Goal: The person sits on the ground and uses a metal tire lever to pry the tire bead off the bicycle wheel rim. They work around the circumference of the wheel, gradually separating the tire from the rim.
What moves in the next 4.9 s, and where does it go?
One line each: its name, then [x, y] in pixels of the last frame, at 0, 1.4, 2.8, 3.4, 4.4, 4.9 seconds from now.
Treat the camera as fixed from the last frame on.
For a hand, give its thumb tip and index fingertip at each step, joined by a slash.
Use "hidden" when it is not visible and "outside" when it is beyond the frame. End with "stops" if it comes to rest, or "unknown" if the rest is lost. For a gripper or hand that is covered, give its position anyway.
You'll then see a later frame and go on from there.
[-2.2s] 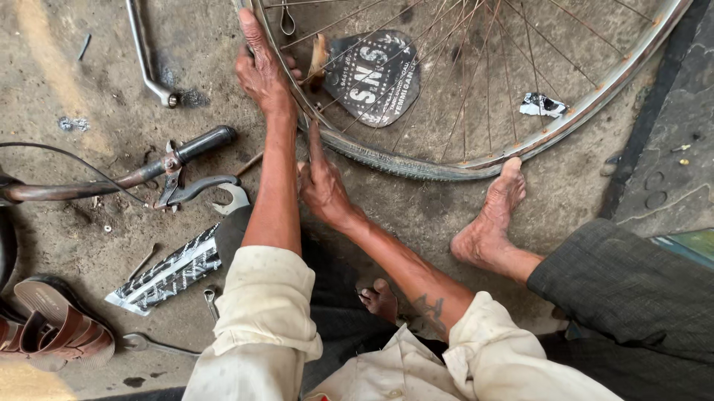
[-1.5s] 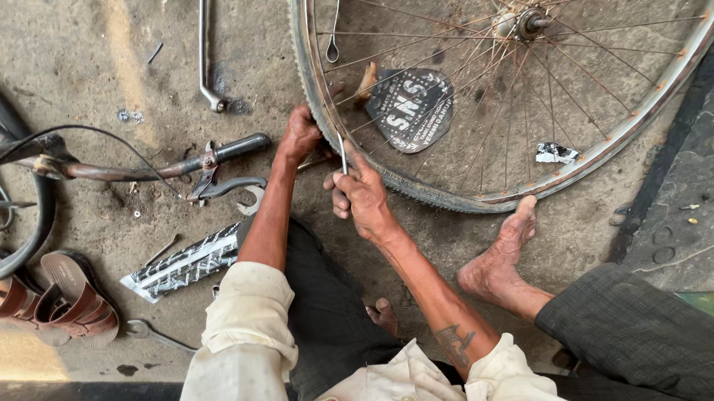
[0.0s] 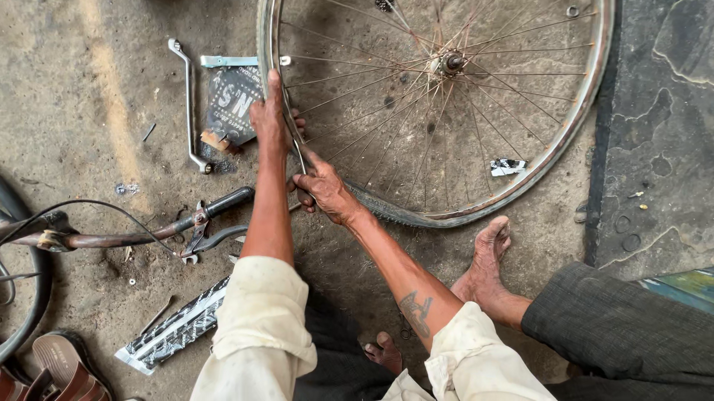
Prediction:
spoked bicycle wheel with tire: [444, 69] [440, 113] [418, 73] [446, 111] [439, 110] [445, 104]
metal tire lever: [300, 158] [312, 170] [332, 180] [319, 188] stops
left hand: [267, 73]/[280, 98] [272, 92]/[287, 106] [272, 81]/[300, 109] [280, 94]/[295, 105] [263, 103]/[295, 123] [257, 105]/[295, 126]
right hand: [297, 180]/[297, 142] [322, 201]/[323, 166] [336, 191]/[331, 176] [309, 205]/[329, 172] [296, 230]/[332, 182] [314, 230]/[336, 183]

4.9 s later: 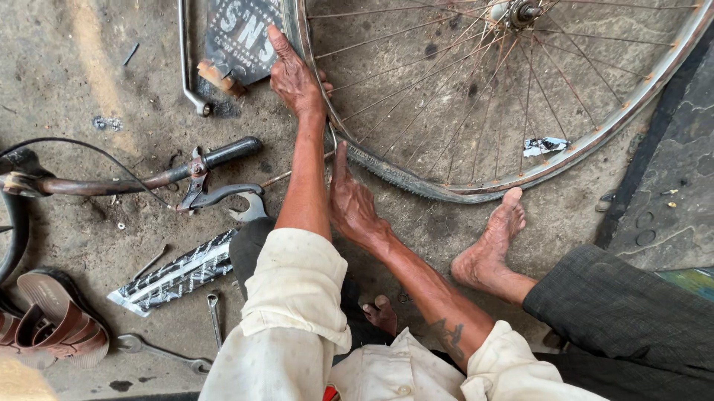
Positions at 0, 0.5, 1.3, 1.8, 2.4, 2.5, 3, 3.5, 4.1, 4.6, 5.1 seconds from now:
spoked bicycle wheel with tire: [496, 61] [484, 84] [495, 65] [488, 71] [494, 72] [496, 72] [489, 63] [486, 58] [493, 43] [497, 51] [487, 85]
metal tire lever: [332, 139] [330, 141] [341, 144] [360, 136] [378, 131] [374, 129] [373, 135] [369, 142] [368, 156] [358, 159] [348, 162]
left hand: [270, 34]/[310, 64] [265, 37]/[306, 67] [269, 34]/[308, 62] [272, 37]/[311, 63] [279, 44]/[310, 67] [278, 44]/[310, 69] [278, 45]/[310, 72] [282, 45]/[317, 73] [288, 42]/[326, 70] [289, 39]/[321, 57] [304, 101]/[297, 92]
right hand: [325, 191]/[355, 142] [333, 190]/[348, 146] [350, 194]/[359, 146] [371, 147]/[375, 149] [397, 131]/[413, 135] [395, 127]/[412, 129] [392, 129]/[395, 126] [394, 134]/[385, 133] [382, 172]/[371, 150] [312, 181]/[356, 144] [334, 180]/[360, 136]

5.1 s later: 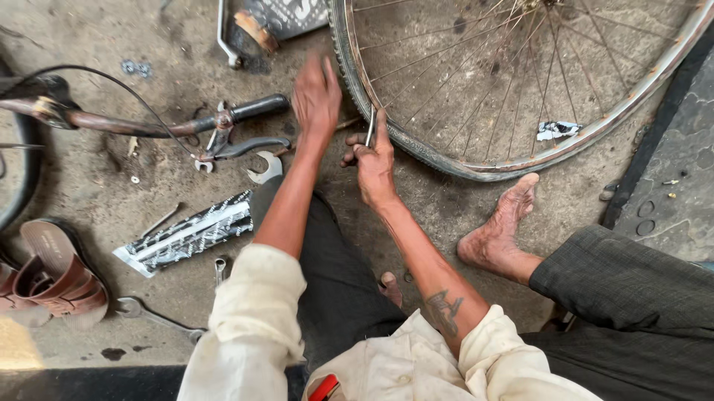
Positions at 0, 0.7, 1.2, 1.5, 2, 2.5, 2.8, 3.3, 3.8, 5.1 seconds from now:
spoked bicycle wheel with tire: [519, 50] [519, 50] [506, 55] [524, 24] [524, 17] [512, 36] [508, 67] [512, 67] [503, 66] [512, 11]
metal tire lever: [370, 127] [363, 121] [366, 112] [366, 114] [363, 120] [355, 132] [380, 129] [405, 112] [407, 125] [402, 150]
left hand: [333, 63]/[325, 55] [328, 45]/[314, 42] outside/[335, 34] [347, 14]/outside [354, 38]/[326, 3] [347, 32]/outside [346, 30]/outside [347, 39]/[327, 10] [344, 46]/[323, 20] [363, 36]/outside
right hand: [356, 143]/[385, 102] [348, 136]/[370, 95] [356, 166]/[381, 115] [357, 168]/[381, 117] [364, 175]/[380, 125] [370, 183]/[375, 133] [403, 145]/[395, 124] [426, 113]/[424, 105] [436, 124]/[425, 119] [404, 167]/[404, 142]

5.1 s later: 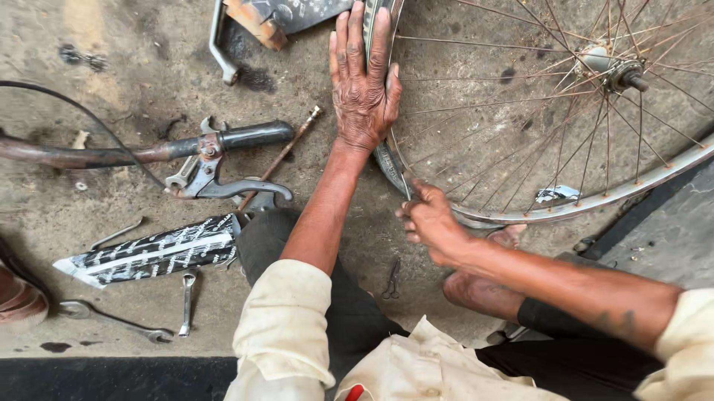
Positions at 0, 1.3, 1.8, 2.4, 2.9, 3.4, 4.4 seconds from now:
spoked bicycle wheel with tire: [569, 84] [550, 130] [542, 142] [532, 155] [541, 149] [552, 133] [518, 165]
metal tire lever: [406, 187] [381, 182] [380, 182] [439, 173] [440, 179] [438, 182] hidden
left hand: [393, 64]/[379, 18] [383, 43]/[370, 10] unknown
right hand: [406, 211]/[408, 175] [367, 209]/[398, 176] [373, 209]/[380, 185] [453, 176]/[460, 169] [451, 179]/[451, 168] [445, 181]/[454, 175] [409, 228]/[439, 192]

